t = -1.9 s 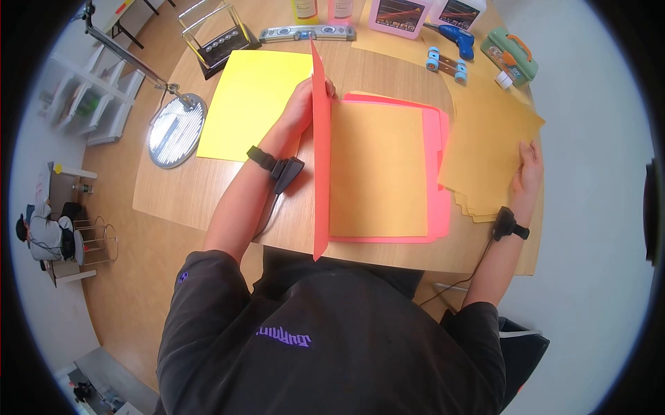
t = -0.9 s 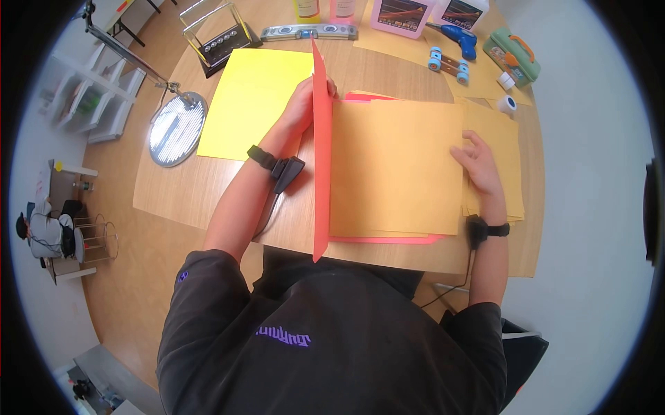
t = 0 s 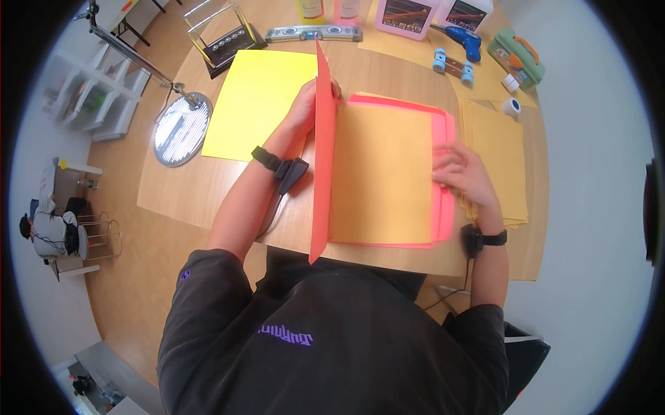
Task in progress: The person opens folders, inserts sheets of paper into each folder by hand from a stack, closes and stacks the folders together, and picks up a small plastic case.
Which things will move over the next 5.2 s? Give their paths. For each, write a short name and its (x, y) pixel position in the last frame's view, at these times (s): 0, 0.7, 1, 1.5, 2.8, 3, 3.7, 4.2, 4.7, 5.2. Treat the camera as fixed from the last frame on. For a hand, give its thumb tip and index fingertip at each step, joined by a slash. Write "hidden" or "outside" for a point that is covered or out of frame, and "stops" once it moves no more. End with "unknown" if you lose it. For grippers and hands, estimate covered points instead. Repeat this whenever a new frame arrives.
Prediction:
red folder: (351, 169) (351, 167) (351, 164) (386, 166) (394, 173) stops
yellow folder: (262, 103) (262, 103) (262, 103) (262, 103) (262, 103) (262, 103) (262, 103) (264, 113) (264, 127) (264, 127)
tan paper sheet: (382, 173) (381, 169) (404, 172) (404, 172) hidden hidden hidden hidden hidden hidden
left hand: (332, 85)/(335, 96) (336, 88)/(336, 98) (340, 90)/(342, 99) (362, 114)/(358, 82) (317, 220)/(311, 204) (317, 221)/(309, 204) (312, 219)/(300, 190) (289, 204)/(271, 174) (296, 204)/(272, 170) (270, 195)/(269, 183)
right hand: (436, 175)/(436, 151) (430, 168)/(430, 158) (431, 165)/(431, 154) (449, 157)/(455, 146) (455, 237)/(457, 244) (455, 240)/(456, 253) (453, 240)/(456, 252) (469, 232)/(492, 215) (470, 233)/(478, 227) (469, 236)/(480, 229)

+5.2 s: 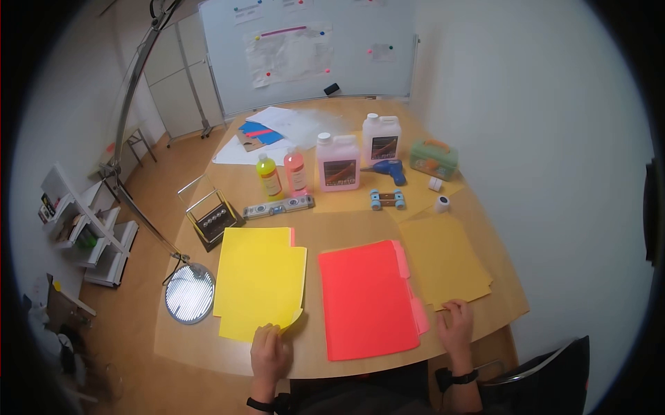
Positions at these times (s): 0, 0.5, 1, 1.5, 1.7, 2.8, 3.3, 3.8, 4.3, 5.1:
yellow folder: (261, 290) (258, 288) (257, 284) (257, 283) (256, 285) (256, 297) (256, 298) (256, 298) (258, 306) (250, 304)
left hand: (280, 339)/(277, 330) (289, 340)/(283, 328) (300, 338)/(283, 320) (300, 338)/(284, 322) (299, 338)/(283, 321) (301, 340)/(285, 326) (298, 338)/(283, 320) (297, 338)/(284, 327) (266, 332)/(242, 323) (228, 332)/(218, 321)

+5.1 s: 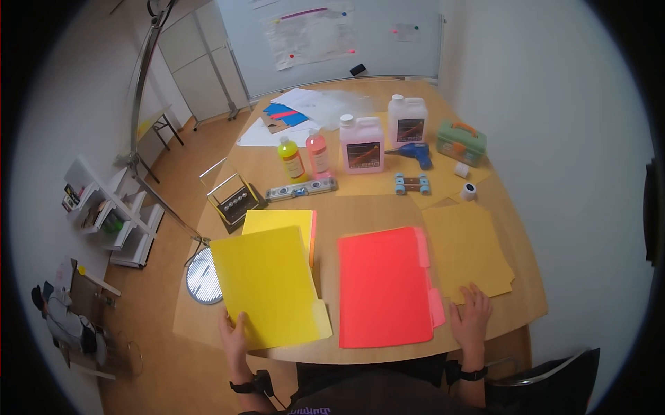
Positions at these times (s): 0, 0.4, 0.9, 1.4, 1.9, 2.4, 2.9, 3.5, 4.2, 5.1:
yellow folder: (268, 286) (316, 277) (330, 261) (374, 267) (383, 267) (379, 281) (384, 283) (389, 289) (346, 291) (343, 291)
left hand: (243, 314)/(235, 302) (277, 309)/(271, 286) (293, 293)/(289, 271) (340, 284)/(340, 259) (351, 285)/(349, 252) (350, 241)/(337, 211) (342, 247)/(349, 230) (341, 248)/(348, 243) (318, 239)/(326, 238) (304, 229)/(313, 218)
right hand: (455, 306)/(466, 290) (419, 309)/(420, 283) (427, 278)/(436, 255) (424, 245)/(428, 242) (421, 248)/(425, 241) (416, 250)/(404, 251) (416, 244)/(403, 247) (417, 244)/(404, 247) (420, 244)/(419, 252) (487, 249)/(500, 237)

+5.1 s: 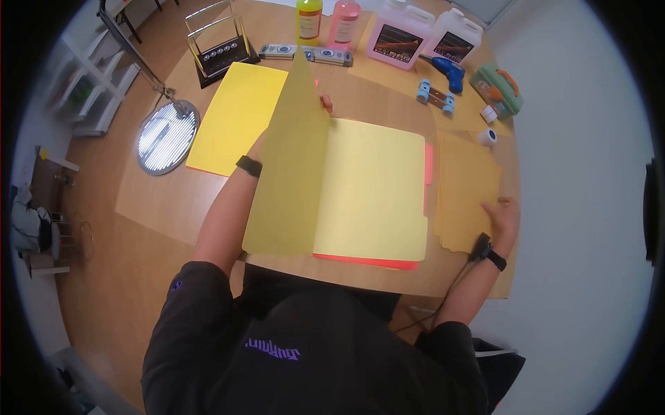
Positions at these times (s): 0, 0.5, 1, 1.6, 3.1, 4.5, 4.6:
yellow folder: (328, 187) (342, 188) (347, 190) (332, 189) (330, 189) stops
tan paper sheet: (468, 194) (477, 197) (463, 192) (386, 191) (375, 188) stops
tan paper sheet: hidden hidden hidden (472, 191) (472, 191) (497, 164) (500, 172)
left hand: (304, 94)/(318, 85) (322, 99)/(332, 107) (326, 103)/(334, 114) (330, 109)/(334, 115) (323, 95)/(340, 109) (319, 101)/(328, 114) (319, 102)/(328, 116)
right hand: (484, 205)/(500, 201) (510, 193)/(511, 197) (489, 170)/(484, 165) (421, 176)/(427, 166) (410, 211)/(411, 174) (522, 185)/(522, 181) (527, 186)/(527, 182)

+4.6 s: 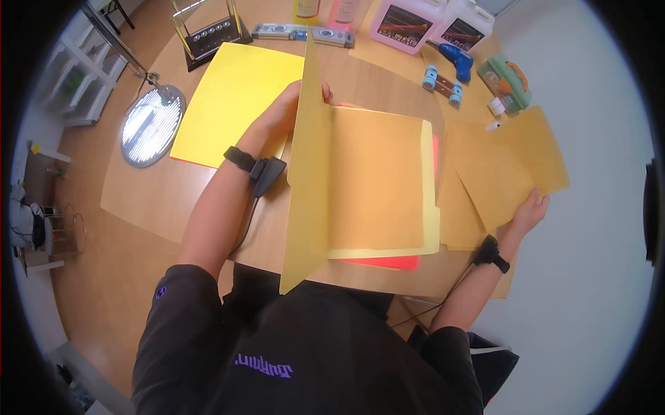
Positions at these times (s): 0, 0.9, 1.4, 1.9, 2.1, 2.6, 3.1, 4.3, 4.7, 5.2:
tan paper sheet: (509, 169) (380, 179) (377, 179) (377, 180) (377, 180) (377, 180) (377, 180) hidden hidden hidden
tan paper sheet: hidden (481, 186) (481, 186) (481, 186) (478, 190) (497, 174) (480, 170) (382, 181) (375, 179) (374, 181)
left hand: (318, 85)/(327, 100) (321, 81)/(328, 98) (323, 83)/(330, 99) (329, 86)/(328, 98) (331, 88)/(327, 97) (322, 84)/(330, 99) (321, 84)/(329, 100) (320, 83)/(329, 98) (321, 82)/(329, 99) (331, 89)/(329, 100)
right hand: (536, 186)/(536, 182) (423, 183)/(433, 153) (419, 179)/(429, 152) (466, 184)/(495, 170) (465, 186)/(494, 170) (519, 176)/(520, 173) (496, 168)/(491, 162) (429, 173)/(433, 161) (425, 173)/(427, 163) (475, 179)/(497, 176)

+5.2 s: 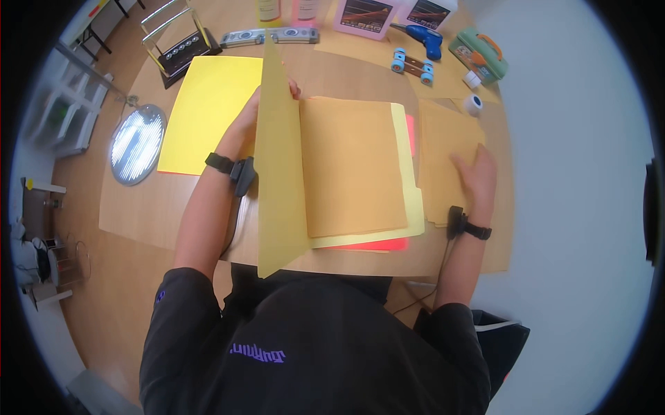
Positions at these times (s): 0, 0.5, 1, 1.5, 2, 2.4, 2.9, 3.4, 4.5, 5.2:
tan paper sheet: (451, 163) (454, 164) (457, 159) (483, 146) (421, 159) (354, 168) stops
tan paper sheet: hidden hidden hidden hidden hidden (456, 166) (456, 166) (456, 166) (465, 149) (420, 142)
left hand: (292, 86)/(293, 96) (293, 85)/(294, 96) (294, 86)/(294, 96) (290, 89)/(292, 97) (297, 92)/(302, 97) stops
right hand: (454, 154)/(477, 148) (454, 157)/(479, 150) (464, 161)/(492, 147) (513, 156)/(513, 153) (456, 141)/(455, 136) (406, 145)/(415, 133) (430, 143)/(439, 133) (458, 156)/(477, 155) (488, 147)/(496, 140) (446, 137)/(444, 131)

